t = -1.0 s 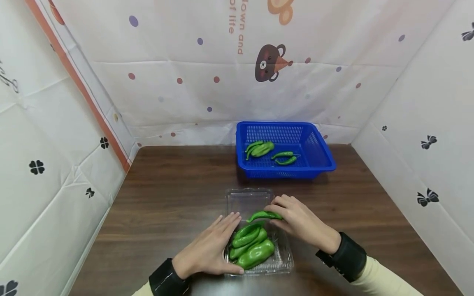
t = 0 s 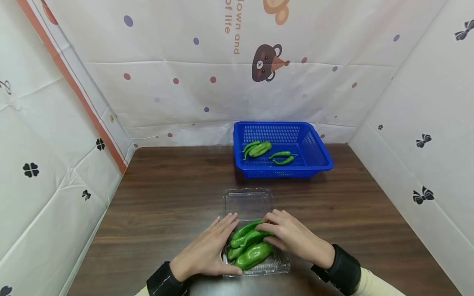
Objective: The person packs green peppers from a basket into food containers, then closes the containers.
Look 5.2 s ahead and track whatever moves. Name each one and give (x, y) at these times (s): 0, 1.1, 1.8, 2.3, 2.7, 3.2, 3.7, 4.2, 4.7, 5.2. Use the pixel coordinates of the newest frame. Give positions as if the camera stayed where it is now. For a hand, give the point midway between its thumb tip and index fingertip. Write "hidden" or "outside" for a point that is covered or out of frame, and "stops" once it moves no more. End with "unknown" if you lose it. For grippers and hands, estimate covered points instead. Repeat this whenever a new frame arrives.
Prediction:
right hand: (263, 240) (261, 245) (261, 245) (261, 221) (260, 184) (259, 154) (256, 145) (261, 148) stops

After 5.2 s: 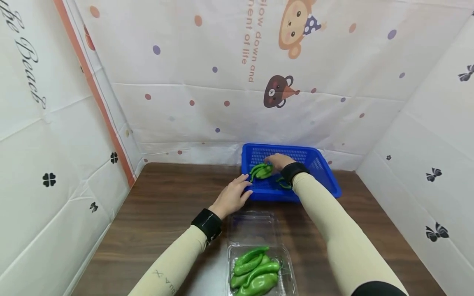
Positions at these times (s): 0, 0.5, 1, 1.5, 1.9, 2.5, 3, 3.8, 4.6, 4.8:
large thick green pepper: (265, 172) (263, 172) (263, 173) (264, 171) (264, 166) (268, 164) (272, 171) (272, 197) (272, 227) (271, 230)
left hand: (253, 190) (253, 190) (253, 190) (253, 190) (253, 189) (253, 187) (251, 188) (245, 206) (241, 238) (240, 246)
right hand: (269, 170) (268, 172) (269, 172) (270, 170) (272, 165) (274, 167) (276, 175) (277, 203) (278, 233) (277, 237)

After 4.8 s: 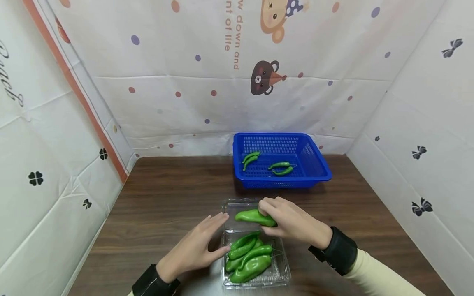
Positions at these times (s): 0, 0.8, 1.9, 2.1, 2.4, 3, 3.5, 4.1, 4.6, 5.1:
large thick green pepper: (256, 217) (255, 230) (251, 245) (250, 250) (250, 254) (249, 263) (249, 267) (251, 273) stops
left hand: (231, 234) (231, 257) (229, 261) stops
right hand: (267, 224) (265, 239) (258, 254) (256, 259) (254, 263) (251, 270) (249, 274) stops

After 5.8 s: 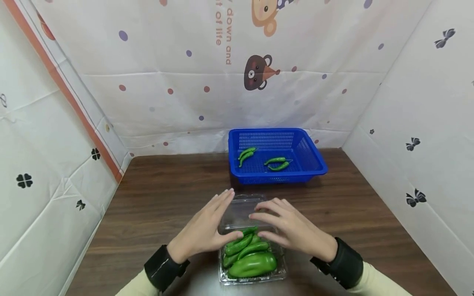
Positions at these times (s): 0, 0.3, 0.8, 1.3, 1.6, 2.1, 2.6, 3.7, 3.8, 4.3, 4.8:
left hand: (239, 215) (243, 197) unknown
right hand: (255, 230) (261, 203) (271, 174) (274, 157) (275, 156) (280, 153) (284, 154) (279, 165) (279, 166) (276, 166) (276, 169)

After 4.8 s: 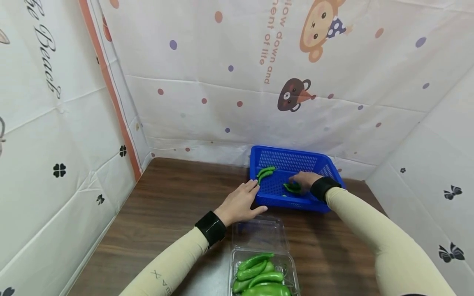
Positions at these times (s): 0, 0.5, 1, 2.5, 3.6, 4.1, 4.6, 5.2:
pair of small green peppers: (293, 188) (294, 186) (295, 185) (287, 193) (279, 227) (271, 248) (267, 263) (265, 267)
right hand: (297, 191) (299, 190) (301, 188) (289, 199) (280, 233) (273, 254) (272, 269) (269, 271)

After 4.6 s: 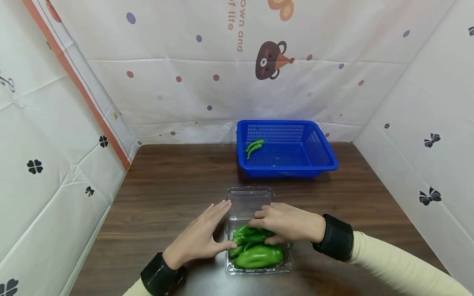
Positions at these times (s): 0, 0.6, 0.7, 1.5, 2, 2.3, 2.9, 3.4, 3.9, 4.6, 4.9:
left hand: (235, 226) (236, 244) unknown
right hand: (258, 240) (256, 242) (255, 242) (254, 244) (255, 243) (255, 242) (256, 241) (259, 204) (263, 167) (276, 162) (278, 167)

